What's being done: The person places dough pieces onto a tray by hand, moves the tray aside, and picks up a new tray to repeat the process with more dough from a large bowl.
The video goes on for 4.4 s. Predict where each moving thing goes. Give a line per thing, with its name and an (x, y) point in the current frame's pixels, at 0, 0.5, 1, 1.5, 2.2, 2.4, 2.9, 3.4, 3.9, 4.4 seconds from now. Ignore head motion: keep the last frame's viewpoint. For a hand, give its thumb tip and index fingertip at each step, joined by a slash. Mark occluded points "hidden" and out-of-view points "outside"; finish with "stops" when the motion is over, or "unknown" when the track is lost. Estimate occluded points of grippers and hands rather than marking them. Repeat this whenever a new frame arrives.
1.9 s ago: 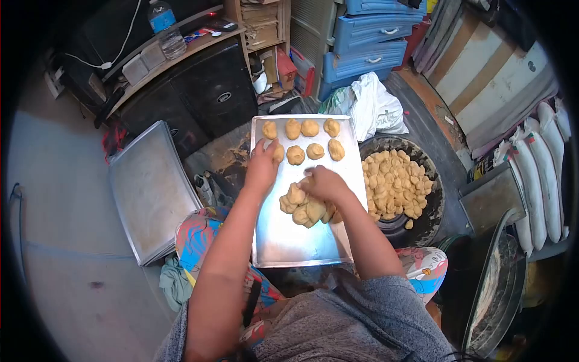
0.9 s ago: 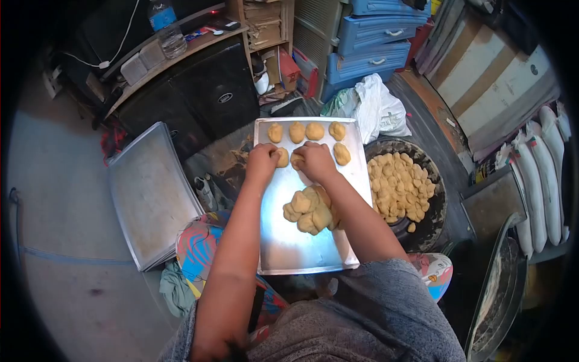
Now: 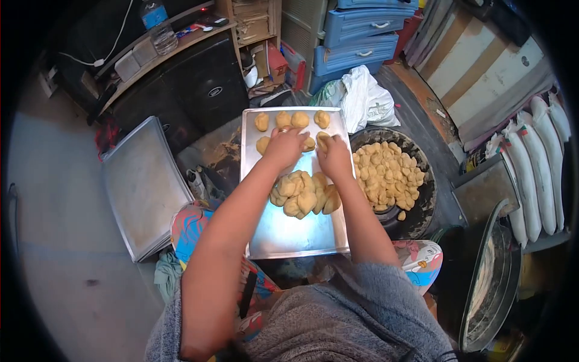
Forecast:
oval dough piece: hidden (294, 190) (299, 187) (307, 169) stops
dough piece: hidden hidden hidden (317, 192) (331, 166) stops
dough piece: hidden hidden hidden (298, 194) (298, 194) (293, 203) stops
left hand: (305, 145)/(306, 137) (268, 179)/(263, 164) (272, 175)/(268, 161) (293, 181)/(294, 172) (296, 202)/(293, 192) (286, 219)/(288, 210) (268, 205)/(263, 194) (279, 206)/(281, 195) (310, 206)/(315, 195) (325, 232)/(330, 222)
right hand: (320, 147)/(324, 138) (293, 157)/(298, 150) (304, 181)/(305, 171) (314, 199)/(317, 183) (323, 180)/(326, 164) (301, 210)/(297, 198) (294, 203)/(289, 198) (300, 231)/(296, 220) (332, 203)/(336, 190) (340, 197)/(338, 188)

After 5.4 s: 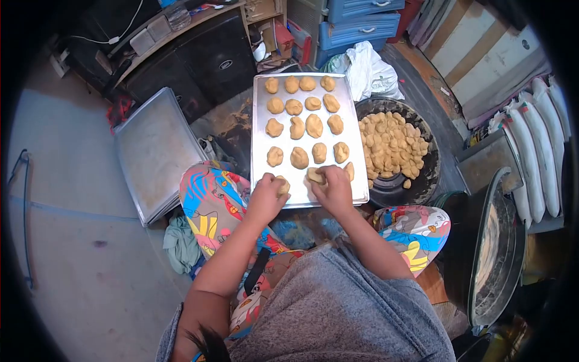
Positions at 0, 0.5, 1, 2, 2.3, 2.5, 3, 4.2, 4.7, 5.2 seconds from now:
dough piece: (316, 176) (323, 183) (330, 190) (327, 182) stops
left hand: (284, 193)/(284, 184) (276, 160)/(272, 148) (304, 195)/(302, 177) (325, 185)/(329, 176) (318, 174)/(322, 165) (300, 154)/(302, 144) (293, 131)/(296, 124) (293, 90)/(291, 87) (274, 87)/(270, 80) (269, 115)/(266, 107)
right hand: (313, 186)/(318, 175) (311, 170)/(310, 160) (331, 198)/(327, 185) (342, 180)/(346, 169) (343, 158)/(345, 145) (339, 155)/(341, 144) (331, 124)/(332, 114) (307, 91)/(306, 85) (327, 91)/(326, 82) (327, 109)/(329, 98)

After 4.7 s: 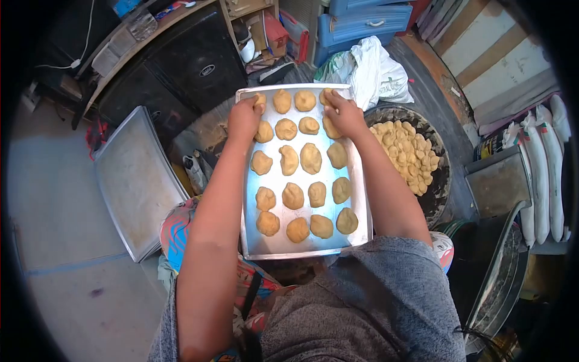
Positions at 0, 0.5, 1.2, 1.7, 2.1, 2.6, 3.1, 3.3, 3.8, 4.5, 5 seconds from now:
left hand: (260, 106)/(256, 96) (256, 145)/(251, 133) (266, 164)/(268, 158) (301, 171)/(301, 164) (311, 210)/(313, 199) (312, 221)/(306, 196) (301, 240)/(306, 228) (297, 238)/(301, 228) (268, 201)/(262, 187) (275, 224)/(266, 219) (301, 232)/(297, 224)
right hand: (329, 110)/(328, 96) (328, 134)/(331, 119) (283, 177)/(281, 149) (336, 162)/(337, 157) (342, 192)/(344, 184) (322, 209)/(319, 189) (318, 233)/(316, 224) (316, 235)/(315, 225) (294, 243)/(288, 229) (309, 240)/(304, 228) (329, 225)/(326, 213)

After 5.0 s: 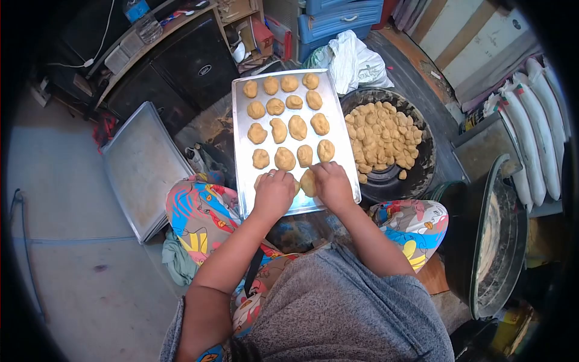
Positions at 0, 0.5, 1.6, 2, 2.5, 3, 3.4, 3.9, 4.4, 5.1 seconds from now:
empty metal baking tray: (146, 169) (146, 169) (146, 169) (146, 169) (146, 169) (142, 170) (146, 170) (129, 169) (270, 117) (292, 138)
left hand: (293, 187)/(289, 181) (322, 187)/(320, 180) (304, 142)/(291, 116) (284, 120)/(276, 96) (269, 111)/(261, 88) (133, 216)/(128, 220) (132, 219)/(129, 224) (112, 229)/(118, 228) (204, 176)/(197, 165) (242, 190)/(231, 176)
right hand: (316, 178)/(312, 167) (334, 172)/(336, 165) (305, 144)/(317, 120) (284, 120)/(295, 101) (270, 107)/(282, 87) (175, 170)/(181, 158) (171, 160)/(182, 160) (137, 168)/(144, 163) (344, 144)/(343, 136) (353, 174)/(360, 155)

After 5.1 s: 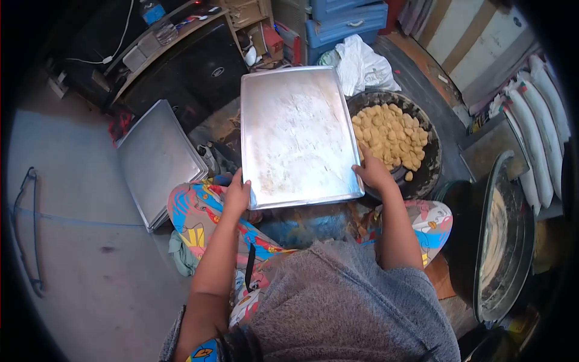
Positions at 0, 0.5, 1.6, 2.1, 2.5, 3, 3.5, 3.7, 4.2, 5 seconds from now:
empty metal baking tray: (299, 136) (294, 111) stops
bunch of dough pieces: hidden hidden (369, 160) (368, 160) (362, 160) (362, 157) (355, 165) (357, 171) (357, 176) (382, 144)
left hand: (248, 183)/(239, 169) (263, 102)/(242, 73) (370, 136)/(356, 133) (373, 161)/(366, 150) (366, 139)/(355, 134) (358, 133)/(345, 137) (368, 143)/(357, 150) (367, 143)/(353, 149) (369, 162)/(355, 153) (396, 129)/(381, 129)
right hand: (355, 169)/(362, 151) (314, 72)/(354, 33) (392, 158)/(397, 162) (377, 141)/(387, 145) (377, 151)/(385, 156) (366, 154)/(375, 162) (376, 152)/(363, 167) (376, 150)/(381, 161) (368, 165)/(362, 171) (394, 136)/(394, 132)

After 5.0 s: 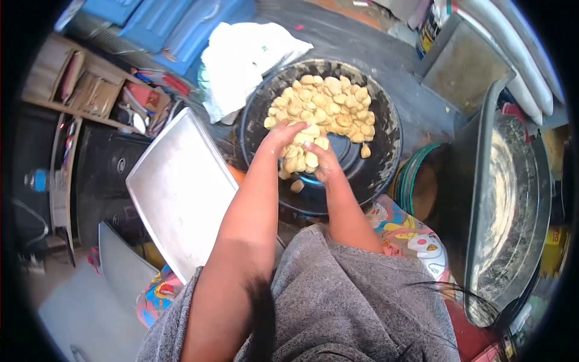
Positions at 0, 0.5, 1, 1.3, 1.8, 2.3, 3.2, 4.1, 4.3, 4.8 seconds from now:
bunch of dough pieces: (301, 152) (183, 236) (192, 237) stops
dough piece: hidden hidden (171, 222) (142, 191) (137, 183) (136, 185) (136, 185) (136, 185) (134, 187) (130, 190)
dough piece: hidden hidden (179, 227) (144, 189) (150, 173) (146, 169) (137, 179) stops
dough piece: hidden hidden hidden (165, 225) (167, 223) (142, 170) (150, 161) stops
dough piece: hidden hidden hidden hidden hidden (184, 228) (184, 228) (149, 203) (148, 204) hidden
dough piece: hidden hidden hidden hidden hidden hidden hidden (182, 220) (182, 222) (176, 174)
left hand: (307, 126)/(294, 129) (155, 210)/(170, 203) (169, 223)/(164, 213) (141, 193)/(137, 187) (138, 187)/(135, 183) (152, 173)/(145, 163) (159, 164)/(155, 152) (150, 209)/(142, 198) (134, 197)/(127, 189) (147, 194)/(141, 185)
right hand: (306, 144)/(308, 129) (175, 239)/(174, 190) (176, 234)/(172, 209) (139, 190)/(134, 174) (174, 211)/(165, 202) (165, 174)/(152, 156) (174, 151)/(168, 136) (161, 203)/(162, 186) (170, 234)/(161, 216) (177, 185)/(168, 183)

